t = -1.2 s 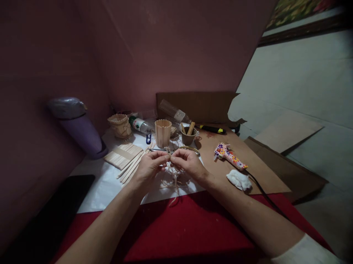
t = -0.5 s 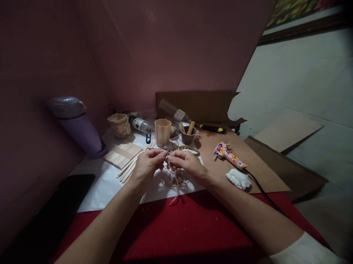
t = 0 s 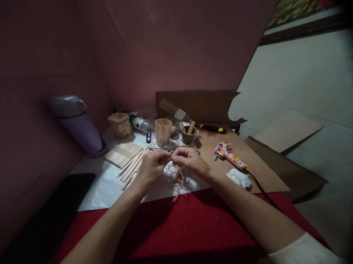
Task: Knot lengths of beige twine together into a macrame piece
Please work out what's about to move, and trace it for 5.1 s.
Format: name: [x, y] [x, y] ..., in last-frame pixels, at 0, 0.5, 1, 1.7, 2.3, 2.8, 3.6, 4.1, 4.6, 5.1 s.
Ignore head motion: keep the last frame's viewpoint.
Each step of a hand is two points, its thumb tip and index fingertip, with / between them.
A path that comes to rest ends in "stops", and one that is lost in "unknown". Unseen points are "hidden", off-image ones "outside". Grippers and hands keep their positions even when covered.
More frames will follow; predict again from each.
left hand: [171, 158]/[173, 158] [169, 153]/[167, 160] [171, 151]/[169, 156] [171, 153]/[168, 158] [172, 152]/[169, 158] [175, 157]/[171, 162] [170, 153]/[167, 158] stops
right hand: [171, 157]/[174, 161] [174, 151]/[178, 154] [173, 151]/[175, 156] [183, 145]/[181, 144] [175, 150]/[175, 153] [175, 153]/[177, 157] [175, 152]/[177, 156] [178, 152]/[174, 152] [173, 162]/[175, 164] [176, 154]/[176, 157]

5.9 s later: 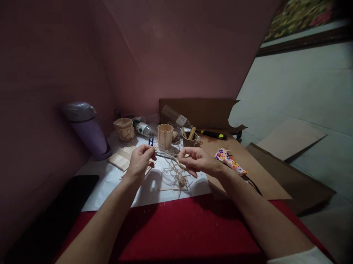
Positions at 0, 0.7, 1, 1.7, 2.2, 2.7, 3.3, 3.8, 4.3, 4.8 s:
beige twine strands: [176, 173] [176, 175] [176, 174] [179, 180] [180, 180] [181, 179] [180, 181] [175, 178] [184, 174] [185, 179]
left hand: [157, 149]/[154, 152] [170, 158]/[168, 160] [176, 161]/[172, 165] [172, 163]/[174, 166] [172, 159]/[171, 161] [172, 157]/[170, 161] [173, 157]/[170, 161] [173, 157]/[168, 163] [169, 155]/[166, 159] [165, 151]/[164, 153]
right hand: [179, 161]/[182, 162] [183, 149]/[178, 150] [175, 152]/[171, 164] [172, 156]/[173, 167] [171, 162]/[173, 166] [172, 163]/[173, 167] [172, 165]/[174, 169] [170, 164]/[170, 168] [189, 142]/[191, 146] [208, 137]/[209, 141]

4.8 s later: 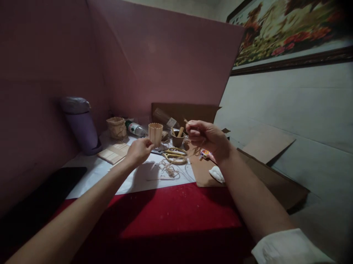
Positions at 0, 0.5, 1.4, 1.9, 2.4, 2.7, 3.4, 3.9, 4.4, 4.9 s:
left hand: [154, 145]/[153, 148] [154, 151]/[157, 151] [169, 148]/[170, 150] [167, 148]/[165, 151] [166, 149]/[164, 151] [166, 148]/[164, 152] [166, 149]/[165, 151] [165, 148]/[163, 152] [166, 148]/[165, 151] [163, 148]/[162, 150]
right hand: [188, 126]/[189, 130] [174, 144]/[173, 146] [167, 150]/[168, 157] [165, 152]/[167, 159] [164, 153]/[166, 160] [163, 152]/[165, 160] [163, 152]/[165, 160] [161, 153]/[164, 161] [163, 151]/[165, 160] [164, 151]/[166, 158]

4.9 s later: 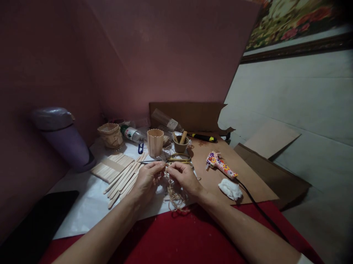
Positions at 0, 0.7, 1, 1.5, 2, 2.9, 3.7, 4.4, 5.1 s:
left hand: [167, 164]/[165, 165] [171, 165]/[167, 168] [171, 167]/[167, 170] [172, 166]/[168, 170] stops
right hand: [167, 168]/[170, 175] [170, 166]/[173, 172] [170, 168]/[171, 170] [169, 168]/[171, 176] [172, 168]/[173, 169] [172, 170]/[176, 175] [172, 168]/[175, 173] [173, 168]/[172, 171] [176, 167]/[174, 171]

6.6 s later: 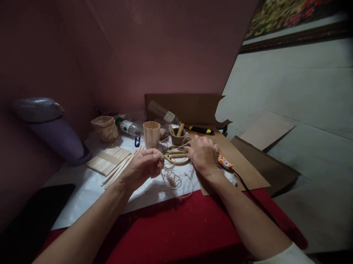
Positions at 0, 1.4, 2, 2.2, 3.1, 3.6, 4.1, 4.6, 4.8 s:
beige twine strands: [174, 175] [170, 179] [169, 180] [169, 179] [169, 180] [170, 186] [169, 179] stops
right hand: [187, 145]/[193, 141] [163, 164]/[170, 170] [162, 169]/[169, 171] [164, 164]/[167, 168] [167, 163]/[168, 168] [163, 165]/[167, 170] [166, 158]/[167, 167] [165, 162]/[169, 169] [167, 165]/[169, 166]

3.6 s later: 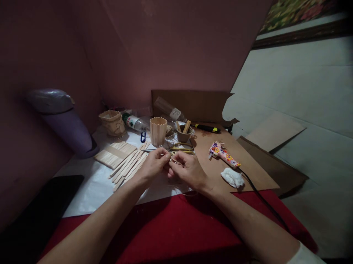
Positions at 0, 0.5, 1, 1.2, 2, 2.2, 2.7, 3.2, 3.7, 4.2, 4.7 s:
beige twine strands: [178, 182] [176, 175] [177, 174] [178, 175] [179, 177] [178, 176] [179, 176] [178, 175] [177, 174] stops
right hand: [170, 161]/[174, 166] [173, 154]/[174, 163] [173, 158]/[177, 165] [174, 161]/[177, 162] [174, 161]/[176, 164] [174, 159]/[175, 163] [175, 159]/[177, 163] [175, 159]/[177, 163] [175, 156]/[176, 159] [175, 156]/[174, 159] [176, 156]/[175, 155]

